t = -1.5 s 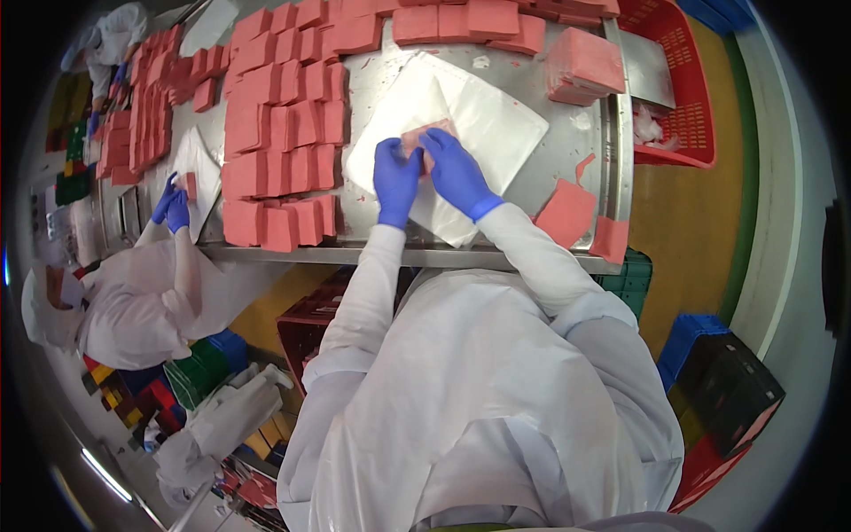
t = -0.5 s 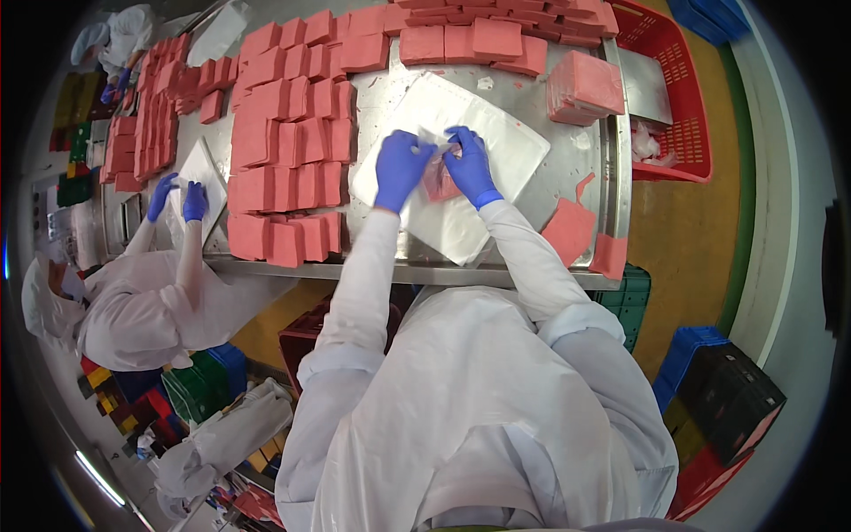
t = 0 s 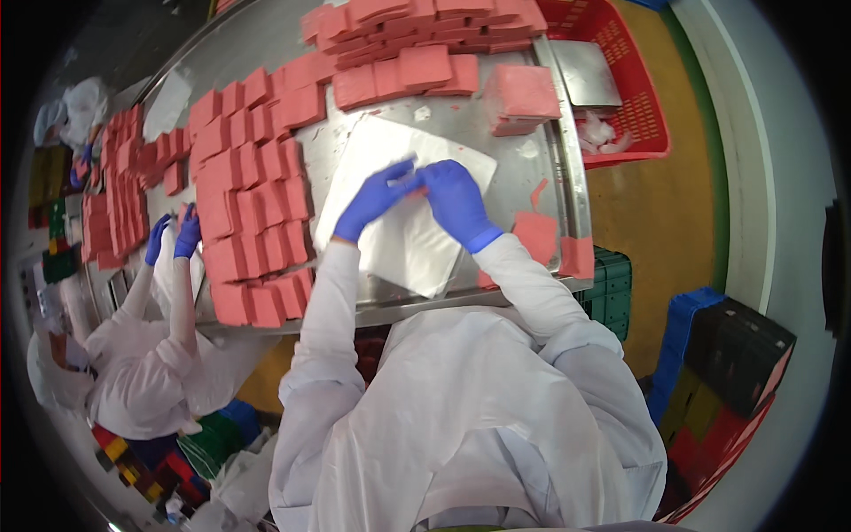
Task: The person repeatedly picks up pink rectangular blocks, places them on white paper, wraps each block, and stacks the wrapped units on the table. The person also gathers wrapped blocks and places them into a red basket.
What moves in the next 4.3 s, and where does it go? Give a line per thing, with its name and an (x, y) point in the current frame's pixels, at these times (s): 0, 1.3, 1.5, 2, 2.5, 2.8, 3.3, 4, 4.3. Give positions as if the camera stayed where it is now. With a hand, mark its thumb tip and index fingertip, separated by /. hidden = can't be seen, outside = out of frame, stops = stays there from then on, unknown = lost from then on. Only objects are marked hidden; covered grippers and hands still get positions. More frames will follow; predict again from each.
pink block: (425, 182) (533, 81) stops
pink block: (425, 66) (425, 66) (425, 66) (386, 203) (396, 208) (395, 207) (386, 211) (393, 213) (393, 215)
thin white wrapping sheet: (403, 207) (400, 206) (401, 208) (399, 198) (406, 202) (406, 203) (370, 206) (382, 197) (391, 200)
left hand: (413, 175)/(408, 151) (415, 260)/(413, 256) (418, 252)/(407, 246) (410, 201)/(392, 189) (409, 211)/(388, 186) (409, 212)/(386, 186) (345, 243)/(340, 242) (379, 185)/(359, 180) (406, 222)/(389, 198)
right hand: (431, 189)/(425, 171) (413, 248)/(417, 210) (427, 250)/(428, 239) (362, 192)/(363, 157) (436, 253)/(426, 227) (437, 204)/(427, 180) (380, 239)/(372, 213) (395, 194)/(388, 181) (399, 190)/(390, 176)

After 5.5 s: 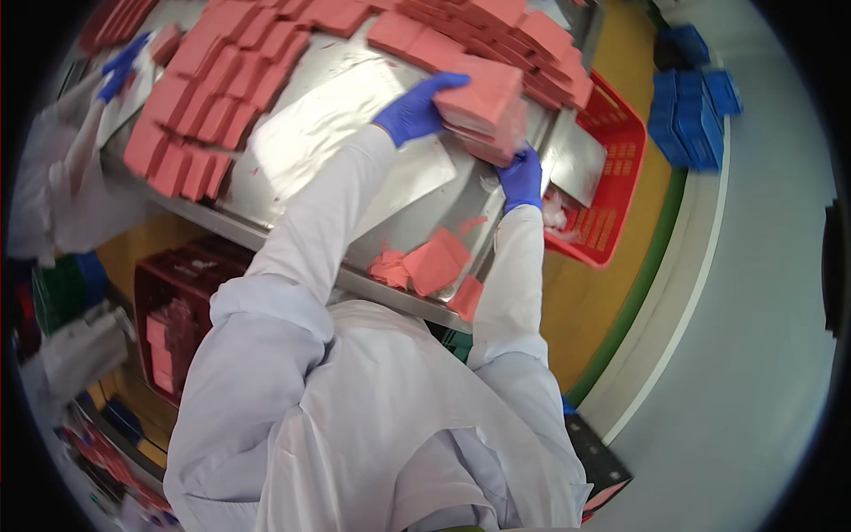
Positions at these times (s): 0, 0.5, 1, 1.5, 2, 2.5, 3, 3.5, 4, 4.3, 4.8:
pink block: (479, 92) (239, 253) (153, 297) (152, 309) (152, 309) hidden hidden hidden hidden hidden hidden
stack of wrapped pink blocks: (484, 112) (249, 249) (158, 295) stops
pink block: (484, 83) (484, 83) (484, 83) (484, 83) (467, 81) (361, 117) (318, 96) (347, 150) (348, 149) (348, 149) (337, 154)
thin white wrapping sheet: (343, 144) (343, 144) (343, 144) (343, 144) (343, 144) (343, 144) (349, 161) (355, 151) (361, 150) (360, 152) (338, 133)
left hand: (469, 79)/(485, 86) (159, 321)/(157, 258) (140, 317)/(133, 313) (158, 315)/(150, 306) (216, 251)/(207, 235) (351, 123)/(358, 110) (337, 234)/(333, 225) (336, 159)/(335, 145) (358, 148)/(352, 129) (354, 163)/(355, 131) (345, 150)/(331, 124)
right hand: (519, 151)/(514, 142) (317, 189)/(308, 183) (171, 270)/(170, 276) (153, 273)/(154, 267) (496, 81)/(495, 86) (376, 116)/(405, 96) (342, 95)/(388, 50) (383, 148)/(389, 143) (379, 156)/(386, 135) (345, 219)/(351, 194) (342, 143)/(352, 115)

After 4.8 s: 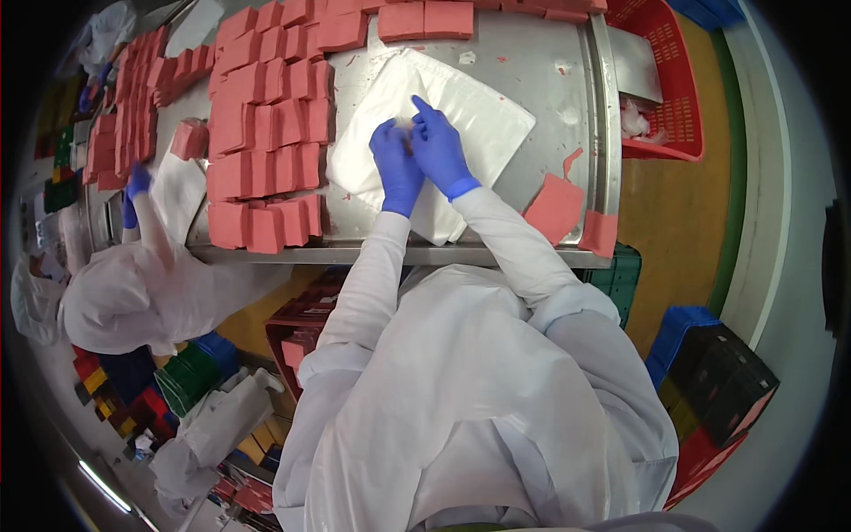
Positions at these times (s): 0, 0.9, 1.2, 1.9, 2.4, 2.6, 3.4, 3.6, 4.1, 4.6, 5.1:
pink block: (416, 149) (420, 146) (417, 143) (562, 73) (556, 69) stops
pink block: (402, 21) (402, 21) (402, 21) (415, 18) (412, 90) (345, 91) (424, 142) (424, 142) (416, 146) (425, 142) (424, 149)
thin white wrapping sheet: hidden hidden hidden (442, 150) (442, 150) (427, 163) (435, 142) (435, 143) (404, 141) (421, 122) (428, 141)
left hand: (421, 142)/(395, 125) (416, 113)/(395, 107) (430, 159)/(419, 132) (409, 10)/(400, 17) (449, 188)/(441, 178) (449, 227)/(442, 221) (433, 144)/(419, 120) (434, 146)/(421, 121) (367, 168)/(360, 167) (445, 171)/(431, 143) (427, 161)/(416, 139)
right hand: (416, 137)/(410, 109) (431, 128)/(424, 112) (434, 124)/(422, 110) (567, 79)/(584, 71) (435, 88)/(431, 78) (384, 91)/(395, 54) (454, 193)/(455, 169) (468, 171)/(466, 140) (407, 171)/(406, 142) (436, 133)/(443, 113) (433, 129)/(428, 107)

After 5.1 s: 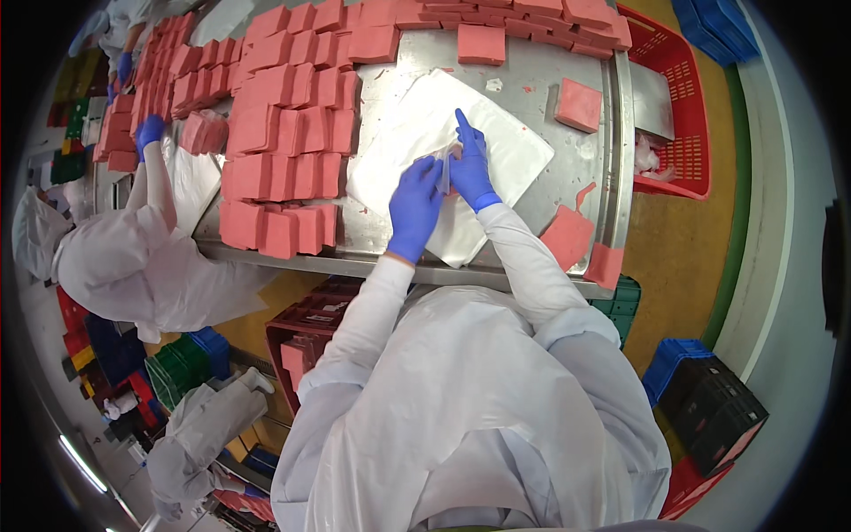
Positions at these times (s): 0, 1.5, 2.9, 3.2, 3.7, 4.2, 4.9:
pink block: (441, 174) (586, 99) (586, 99) (586, 99) (586, 99) (586, 99) hidden
pink block: (481, 44) (403, 101) (437, 164) (435, 162) (445, 164) (439, 174) (590, 100)
thin white wrapping sheet: hidden (438, 192) (430, 148) (416, 154) (442, 145) (439, 165) hidden
left hand: (442, 185)/(433, 163) (459, 243)/(453, 236) (415, 174)/(399, 162) (376, 180)/(377, 185) (448, 145)/(434, 132) (444, 189)/(439, 149) (367, 46)/(365, 49)
right hand: (450, 153)/(446, 132) (427, 109)/(437, 71) (432, 177)/(428, 146) (421, 186)/(419, 157) (454, 149)/(455, 135) (449, 167)/(439, 143) (602, 103)/(613, 100)

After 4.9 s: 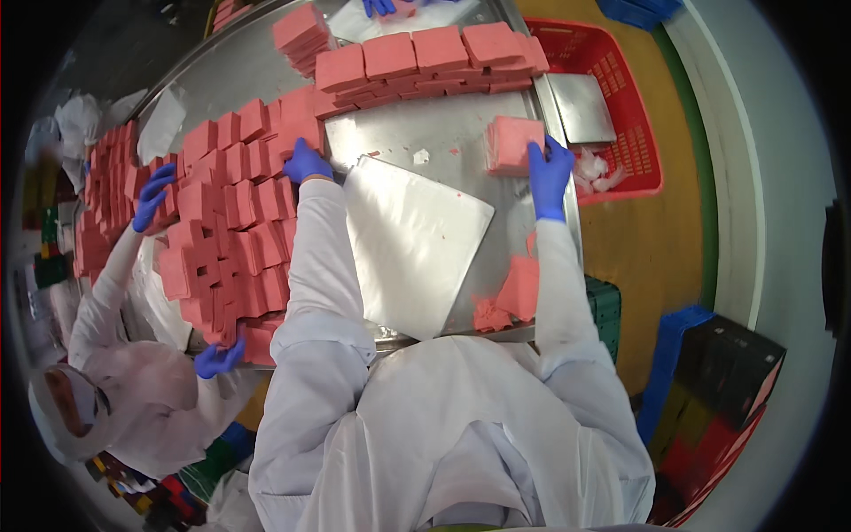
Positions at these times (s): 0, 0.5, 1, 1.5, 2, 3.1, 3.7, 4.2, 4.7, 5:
pink block: (300, 137) (378, 242) (394, 251) (394, 251) (396, 245) (390, 252) (409, 239) (520, 138) stops
pink block: (175, 270) (175, 270) (175, 270) (175, 270) (175, 270) (175, 270) (175, 270) (175, 270) (175, 270) (188, 255)
thin white wrapping sheet: (412, 242) (412, 242) (404, 237) (405, 235) (404, 231) (387, 221) (410, 220) hidden hidden hidden
left hand: (298, 139)/(298, 142) (374, 242)/(372, 232) (412, 310)/(406, 302) (375, 235)/(362, 226) (406, 250)/(387, 228) (391, 230)/(370, 212) (417, 258)/(402, 220) (488, 142)/(486, 137) (236, 352)/(229, 349) (221, 340)/(225, 328)
right hand: (530, 142)/(540, 133) (380, 218)/(383, 211) (416, 282)/(424, 248) (420, 301)/(422, 281) (415, 234)/(407, 210) (403, 226)/(397, 215) (420, 256)/(404, 240) (531, 129)/(530, 129) (305, 161)/(300, 145) (216, 153)/(224, 139)

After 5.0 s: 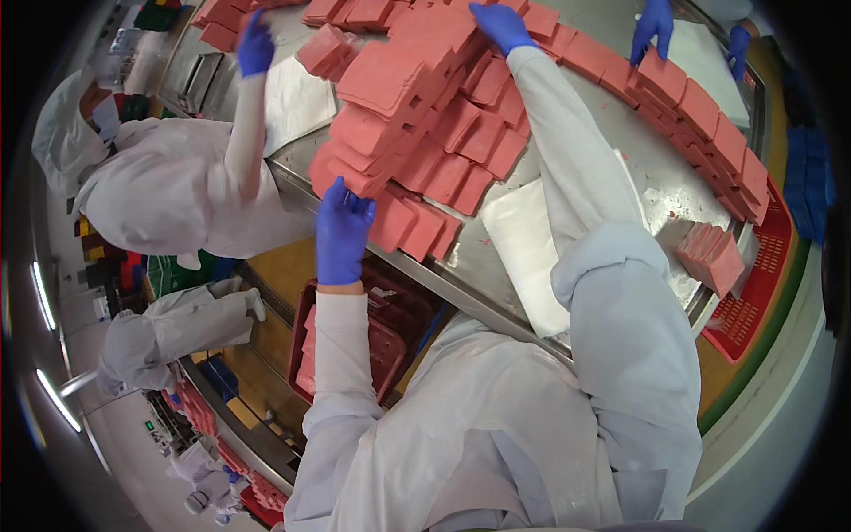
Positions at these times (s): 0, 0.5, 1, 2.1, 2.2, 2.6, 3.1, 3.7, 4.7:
large pile of pink blocks: (396, 100) (388, 97) (386, 101) (631, 119) (629, 123) (650, 138) stops
pink block: (379, 77) (377, 76) (369, 87) (653, 116) (652, 120) (652, 112) (638, 219) (567, 240) (568, 234)
thin white wrapping sheet: (532, 250) (532, 250) (532, 250) (532, 250) (532, 250) (532, 250) (532, 250) (571, 239) (553, 203)
left hand: (336, 186)/(347, 177) (314, 161)/(341, 143) (313, 163)/(332, 135) (569, 78)/(561, 78) (570, 81)/(557, 74) (589, 121)/(579, 98) (569, 302)/(570, 288) (551, 293)/(554, 279) (539, 227)/(529, 212)
right hand: (467, 14)/(479, 10) (434, 17)/(438, 21) (450, 28)/(434, 31) (682, 184)/(674, 176) (674, 164)/(677, 161) (662, 104)/(666, 104) (651, 234)/(659, 207) (588, 291)/(589, 286) (554, 247)/(571, 222)

